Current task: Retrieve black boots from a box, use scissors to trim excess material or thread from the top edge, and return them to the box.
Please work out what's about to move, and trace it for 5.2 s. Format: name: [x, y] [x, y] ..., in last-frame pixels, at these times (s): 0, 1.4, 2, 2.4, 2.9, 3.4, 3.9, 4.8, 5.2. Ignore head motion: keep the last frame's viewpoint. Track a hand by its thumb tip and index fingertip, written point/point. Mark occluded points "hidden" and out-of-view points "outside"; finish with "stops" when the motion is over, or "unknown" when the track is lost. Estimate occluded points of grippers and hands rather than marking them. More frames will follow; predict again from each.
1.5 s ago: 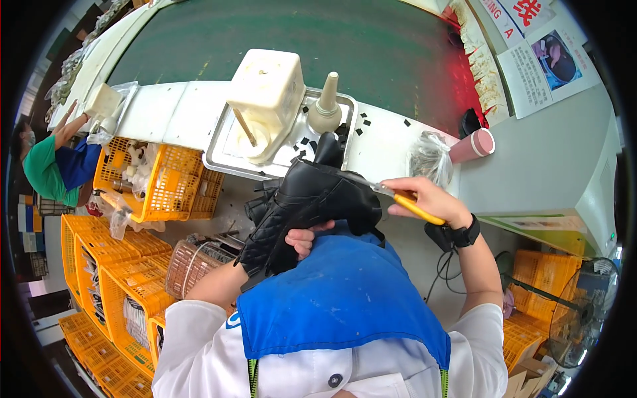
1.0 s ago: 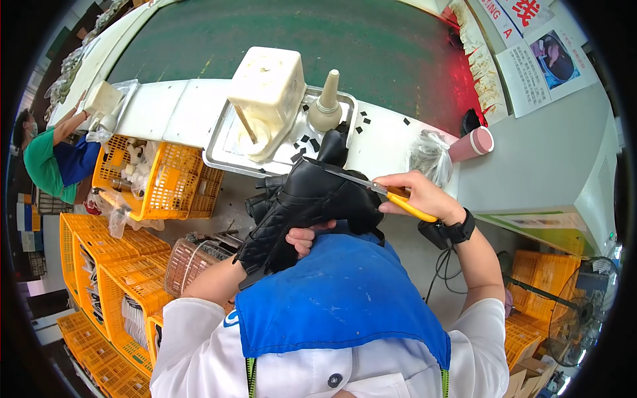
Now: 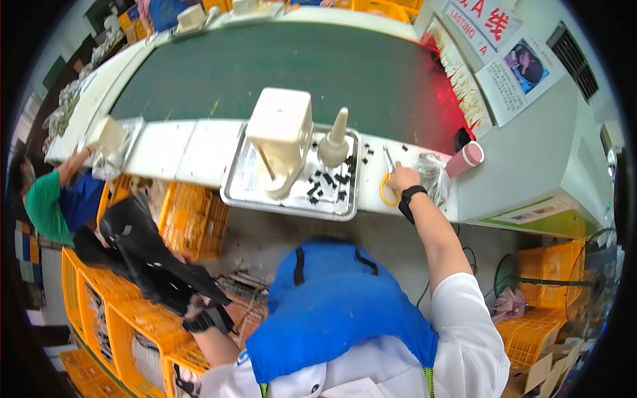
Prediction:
bunch of quilted black boot uppers: [144, 254] [519, 330] hidden outside outside stops
left hand: [160, 269]/[170, 248] [508, 336]/[516, 325] [535, 314]/[535, 317] [529, 338]/[529, 345] [535, 380]/[539, 389] [518, 388]/[520, 392] stops
right hand: [392, 178]/[398, 166] [512, 340]/[519, 341] unknown

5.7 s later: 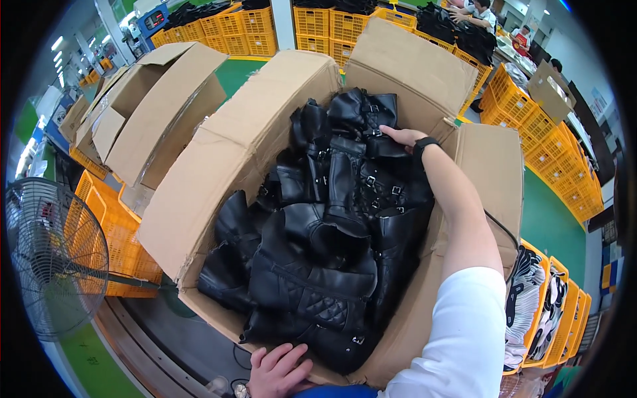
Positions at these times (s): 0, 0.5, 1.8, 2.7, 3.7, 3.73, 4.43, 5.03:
left hand: [317, 383]/[307, 362] [319, 384]/[307, 362] outside outside unknown
right hand: [380, 128]/[396, 138] [383, 120]/[384, 128] outside unknown

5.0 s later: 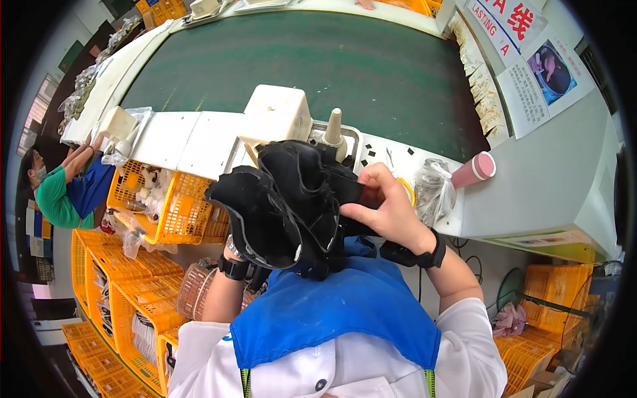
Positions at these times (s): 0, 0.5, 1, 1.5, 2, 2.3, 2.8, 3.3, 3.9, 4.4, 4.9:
yellow-handled scissors: [400, 182] [400, 182] [400, 182] [400, 182] [400, 182] [392, 182] [416, 201] [357, 225] stops
bunch of buckled black boot uppers: [287, 207] [287, 201] [280, 218] [255, 209] [266, 211] [264, 227] [247, 243] [258, 240] [258, 239] [260, 238] [263, 237]
left hand: [245, 205]/[268, 194] [251, 201]/[275, 191] [248, 207]/[272, 197] [234, 206]/[255, 198] [268, 215]/[291, 209] [271, 221]/[293, 219] [256, 244]/[273, 237] [256, 246]/[281, 239] [262, 242]/[290, 238] [264, 242]/[287, 237] [266, 242]/[282, 238]
right hand: [343, 211]/[358, 186] [345, 202]/[358, 173] [343, 223]/[322, 218] [397, 198]/[396, 186] [395, 201]/[400, 184] [393, 203]/[400, 180] [403, 209]/[405, 190] [346, 237]/[342, 219] [344, 236]/[336, 221] [344, 234]/[333, 220] [346, 237]/[338, 223]

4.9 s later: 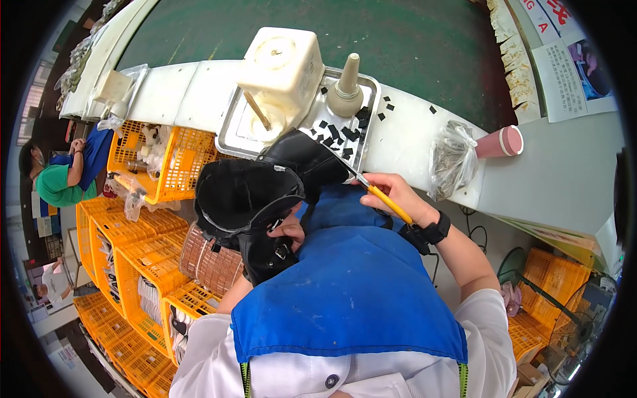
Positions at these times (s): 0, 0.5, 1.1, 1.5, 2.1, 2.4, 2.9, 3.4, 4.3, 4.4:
yellow-handled scissors: [376, 191] [381, 188] [391, 168] [393, 158] [335, 179] [340, 178] [373, 182] [402, 171] [411, 185] [411, 185]
bunch of buckled black boot uppers: [265, 199] [269, 200] [257, 193] [224, 167] [259, 172] [264, 174] [285, 165] [298, 157] stops
left hand: [268, 205]/[286, 201] [276, 207]/[290, 207] [262, 195]/[282, 189] [228, 197]/[217, 172] [278, 209]/[259, 174] [287, 213]/[271, 179] [296, 208]/[287, 177] [302, 201]/[294, 175] stops
right hand: [359, 202]/[351, 184] [363, 198]/[354, 180] [383, 173]/[375, 163] [391, 155]/[385, 142] [360, 177]/[348, 151] [356, 176]/[347, 149] [368, 184]/[369, 160] [386, 176]/[386, 148] [387, 190]/[391, 163] [388, 189]/[392, 162]

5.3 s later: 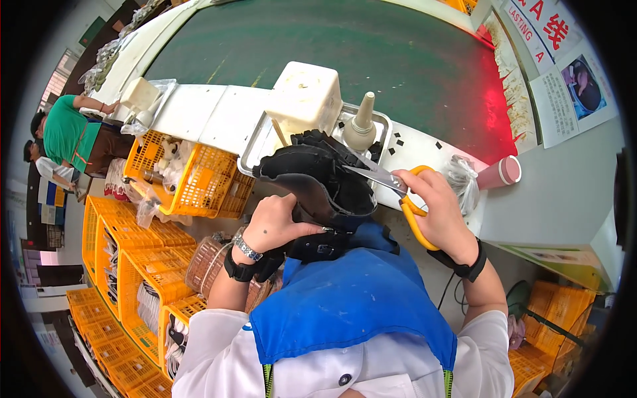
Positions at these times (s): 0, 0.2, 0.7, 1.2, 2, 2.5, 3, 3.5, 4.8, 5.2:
yellow-handled scissors: [405, 191] [411, 200] [409, 196] [417, 195] [419, 190] [423, 193] [423, 194] [430, 180] hidden hidden
bunch of buckled black boot uppers: [318, 191] [323, 190] [333, 193] [338, 193] [345, 191] [344, 192] [345, 194] [338, 190] [208, 222] [221, 230]
left hand: [319, 232]/[293, 212] [323, 232]/[296, 213] [331, 234]/[304, 210] [333, 231]/[309, 206] [336, 230]/[315, 200] [335, 230]/[315, 200] [335, 232]/[318, 199] [331, 231]/[309, 204] [217, 255]/[217, 234] [241, 264]/[235, 245]
right hand: [406, 205]/[397, 176] [410, 214]/[404, 184] [408, 209]/[405, 180] [415, 208]/[412, 178] [420, 199]/[415, 171] [423, 205]/[417, 177] [424, 203]/[419, 178] [426, 192]/[426, 170] [337, 179]/[331, 176] [231, 218]/[231, 211]

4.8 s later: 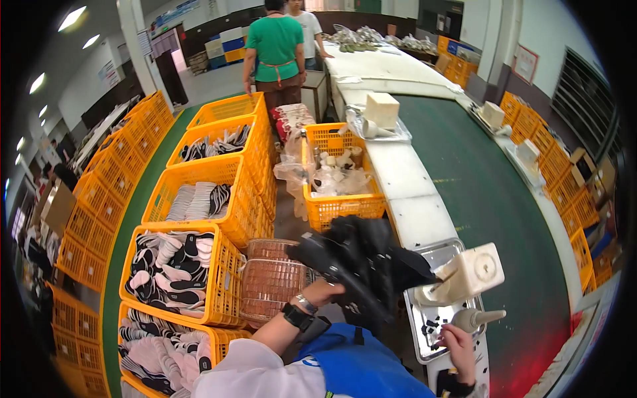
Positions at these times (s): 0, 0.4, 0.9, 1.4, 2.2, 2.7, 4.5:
bunch of buckled black boot uppers: [360, 267] [356, 279] [301, 273] [293, 236] [349, 163] [336, 145] [368, 151]
left hand: [339, 290]/[350, 277] [338, 310]/[347, 295] [291, 295]/[300, 282] [284, 248]/[291, 241] [341, 171]/[349, 170] [327, 148]/[334, 152] [362, 181]/[372, 183]
right hand: [441, 335]/[438, 328] [377, 285]/[375, 279] [361, 315]/[360, 304] outside [383, 301]/[387, 302] [368, 229]/[369, 234] [362, 158]/[393, 159]

